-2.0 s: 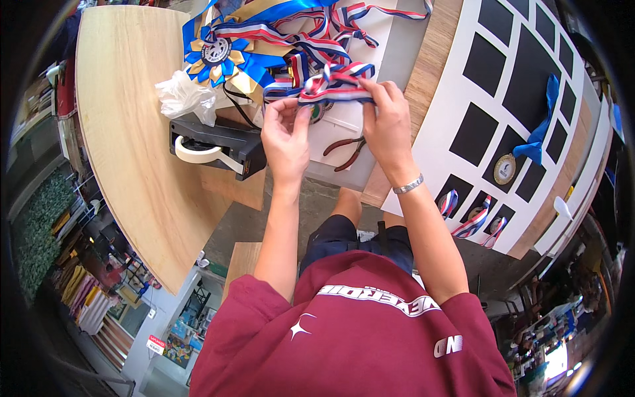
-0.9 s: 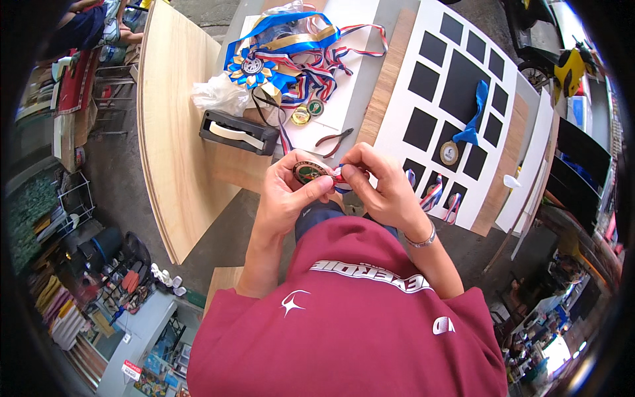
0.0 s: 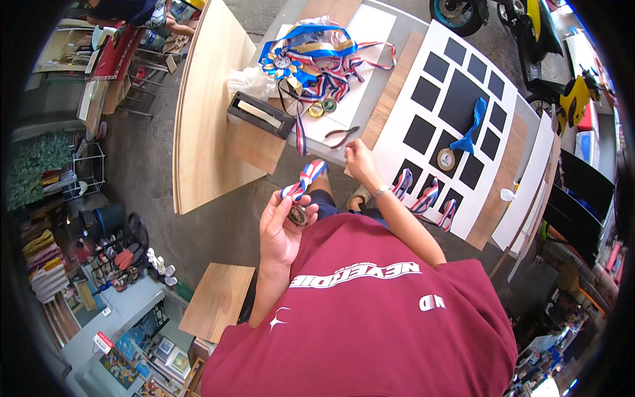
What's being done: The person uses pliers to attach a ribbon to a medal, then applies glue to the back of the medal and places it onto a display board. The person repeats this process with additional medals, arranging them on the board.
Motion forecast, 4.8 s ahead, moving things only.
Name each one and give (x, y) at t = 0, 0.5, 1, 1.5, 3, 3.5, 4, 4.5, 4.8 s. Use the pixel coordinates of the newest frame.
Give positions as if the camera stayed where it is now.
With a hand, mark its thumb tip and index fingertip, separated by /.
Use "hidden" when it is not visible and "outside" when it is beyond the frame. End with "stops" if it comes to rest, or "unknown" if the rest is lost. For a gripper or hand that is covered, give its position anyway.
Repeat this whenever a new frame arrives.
green medal with striped ribbon: (298, 211) (259, 154) (270, 141) (306, 168) (316, 230) (322, 235) (316, 235) (318, 236) (314, 232)
needle-nose pliers with red-brown handles: (343, 135) (348, 138) (356, 143) (346, 175) (340, 239) (345, 245) (345, 240) (343, 254) (337, 250)
left hand: (283, 198)/(292, 191) (247, 149)/(257, 141) (263, 126)/(264, 122) (301, 151)/(302, 143) (310, 235)/(311, 227) (313, 237)/(319, 227) (312, 210)/(316, 210) (315, 249)/(315, 236) (313, 243)/(311, 231)
right hand: (347, 147)/(349, 147) (339, 133)/(360, 129) (361, 151)/(364, 162) (349, 191)/(365, 199) (341, 261)/(358, 266) (346, 268)/(360, 272) (355, 259)/(374, 270) (353, 276)/(368, 281) (345, 272)/(361, 279)

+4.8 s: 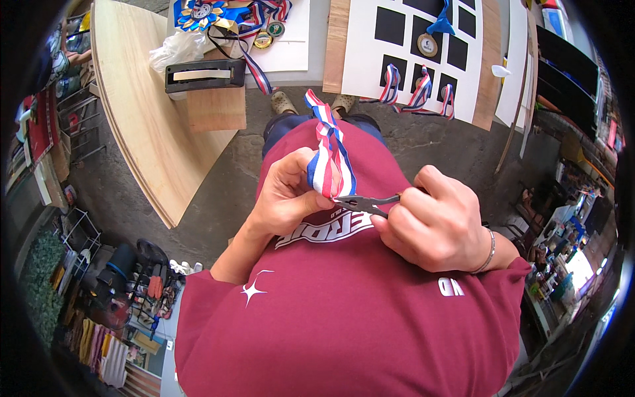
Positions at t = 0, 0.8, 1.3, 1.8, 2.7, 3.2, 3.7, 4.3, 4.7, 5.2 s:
green medal with striped ribbon: (329, 185) (322, 165) (299, 138) (297, 131) (322, 166) (314, 153) (293, 135) (314, 159) (317, 161) (305, 153)
needle-nose pliers with red-brown handles: (377, 205) (366, 163) (360, 154) (356, 155) (361, 156) (353, 144) (348, 155) (353, 154) (352, 150) (346, 148)
left hand: (334, 198)/(325, 186) (309, 149)/(306, 149) (314, 149)/(301, 152) (300, 144)/(294, 147) (300, 133)/(312, 139) (291, 133)/(298, 121) (299, 147)/(291, 138) (306, 137)/(309, 136) (301, 128)/(307, 131) (295, 139)/(294, 136)
right hand: (387, 218)/(410, 222) (368, 181)/(389, 184) (357, 167)/(377, 173) (351, 170)/(375, 183) (359, 167)/(384, 177) (351, 162)/(370, 164) (347, 171)/(367, 179) (358, 163)/(385, 180) (358, 161)/(381, 166) (349, 166)/(367, 166)

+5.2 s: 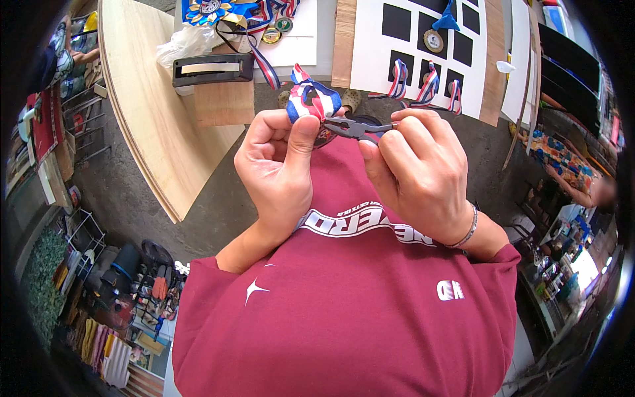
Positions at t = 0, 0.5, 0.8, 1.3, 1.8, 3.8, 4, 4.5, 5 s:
green medal with striped ribbon: (322, 133) (314, 113) (325, 132) (338, 138) (346, 126) (323, 150) (323, 143) (322, 139) (319, 144)
needle-nose pliers with red-brown handles: (363, 130) (362, 136) (364, 127) (373, 123) (374, 105) (384, 136) (385, 131) (354, 98) (369, 74)
left hand: (312, 118)/(311, 117) (313, 122)/(306, 124) (312, 109)/(308, 115) (322, 103)/(326, 112) (336, 106)/(335, 87) (338, 137)/(330, 107) (339, 132)/(329, 104) (345, 145)/(341, 126) (340, 141)/(333, 133)
right hand: (366, 148)/(385, 147) (365, 150)/(386, 161) (363, 139)/(392, 156) (367, 135)/(394, 139) (366, 117)/(391, 125) (417, 149)/(421, 150) (412, 147)/(421, 149) (350, 110)/(340, 104) (355, 96)/(367, 90)

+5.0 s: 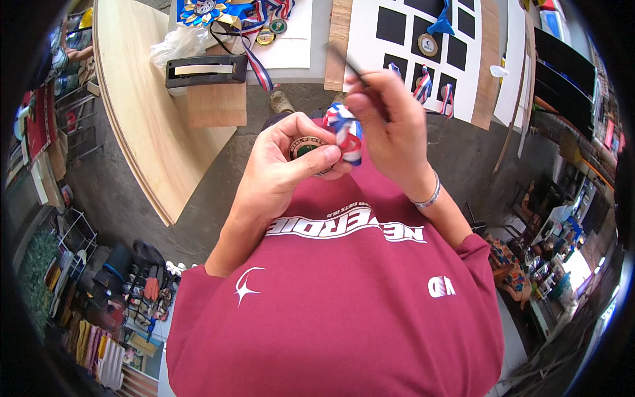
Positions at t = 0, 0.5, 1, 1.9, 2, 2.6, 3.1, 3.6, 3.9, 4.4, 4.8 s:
green medal with striped ribbon: (312, 151) (296, 150) (301, 171) (337, 188) (340, 194) (330, 190) (343, 207) (344, 210) (342, 210) (328, 193) (327, 199)
needle-nose pliers with red-brown handles: (362, 81) (341, 127) (338, 146) (382, 170) (378, 169) (379, 183) (381, 197) (379, 204) (381, 210) (395, 183) (379, 198)
left hand: (332, 149)/(325, 140) (319, 140)/(306, 136) (327, 160)/(311, 159) (346, 178)/(333, 143) (349, 186)/(346, 151) (347, 194)/(338, 172) (344, 210)/(342, 201) (345, 215)/(341, 204) (343, 218)/(343, 198) (346, 206)/(340, 174) (347, 214)/(341, 183)
right hand: (348, 103)/(360, 97) (328, 146)/(341, 133) (336, 169)/(339, 161) (397, 183)/(406, 182) (396, 183)/(403, 181) (396, 195)/(408, 189) (397, 209)/(409, 203) (390, 214)/(405, 210) (393, 215)/(411, 214) (411, 192)/(423, 188) (401, 207)/(410, 197)

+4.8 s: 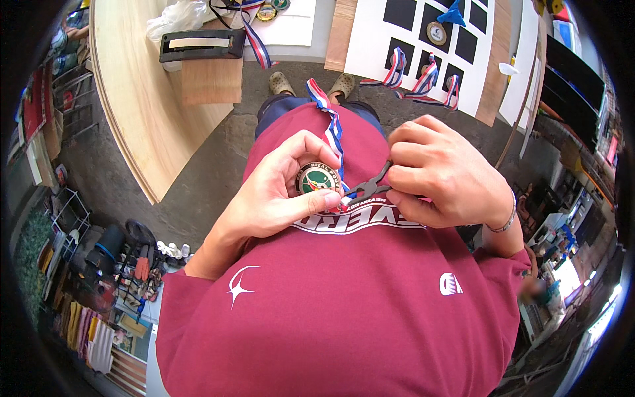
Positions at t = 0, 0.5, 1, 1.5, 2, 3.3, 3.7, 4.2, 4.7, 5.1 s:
green medal with striped ribbon: (319, 182) (316, 187) (319, 210) (318, 194) (318, 200) (322, 181) (288, 170) (256, 197) (289, 217) (282, 247)
needle-nose pliers with red-brown handles: (376, 185) (374, 194) (379, 213) (391, 192) (389, 202) (392, 190) (361, 185) (320, 210) (352, 223) (336, 244)
left hand: (340, 200)/(335, 165) (342, 207)/(335, 173) (337, 229)/(341, 211) (349, 213)/(337, 188) (341, 216)/(341, 202) (335, 208)/(331, 190) (299, 180)/(296, 172) (262, 207)/(266, 198) (299, 225)/(295, 218) (291, 252)/(289, 247)
right hand: (400, 197)/(411, 187) (390, 208)/(404, 197) (390, 224)/(407, 216) (403, 201)/(428, 199) (400, 210)/(426, 207) (401, 195)/(432, 199) (369, 192)/(403, 194) (327, 218)/(353, 219) (361, 229)/(383, 231) (345, 250)/(362, 249)

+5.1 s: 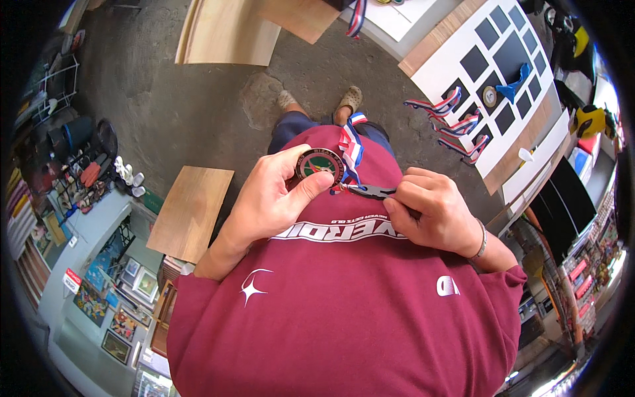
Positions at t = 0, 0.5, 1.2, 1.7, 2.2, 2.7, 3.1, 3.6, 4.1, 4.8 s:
green medal with striped ribbon: (320, 168) (185, 191) (92, 93) hidden hidden hidden hidden hidden hidden hidden
needle-nose pliers with red-brown handles: (383, 194) (208, 203) (93, 82) hidden hidden hidden hidden hidden hidden hidden
left hand: (334, 177)/(324, 174) (187, 197)/(192, 190) (90, 92)/(98, 95) unknown
right hand: (390, 204)/(411, 208) (212, 210)/(226, 210) (93, 85)/(97, 78) unknown

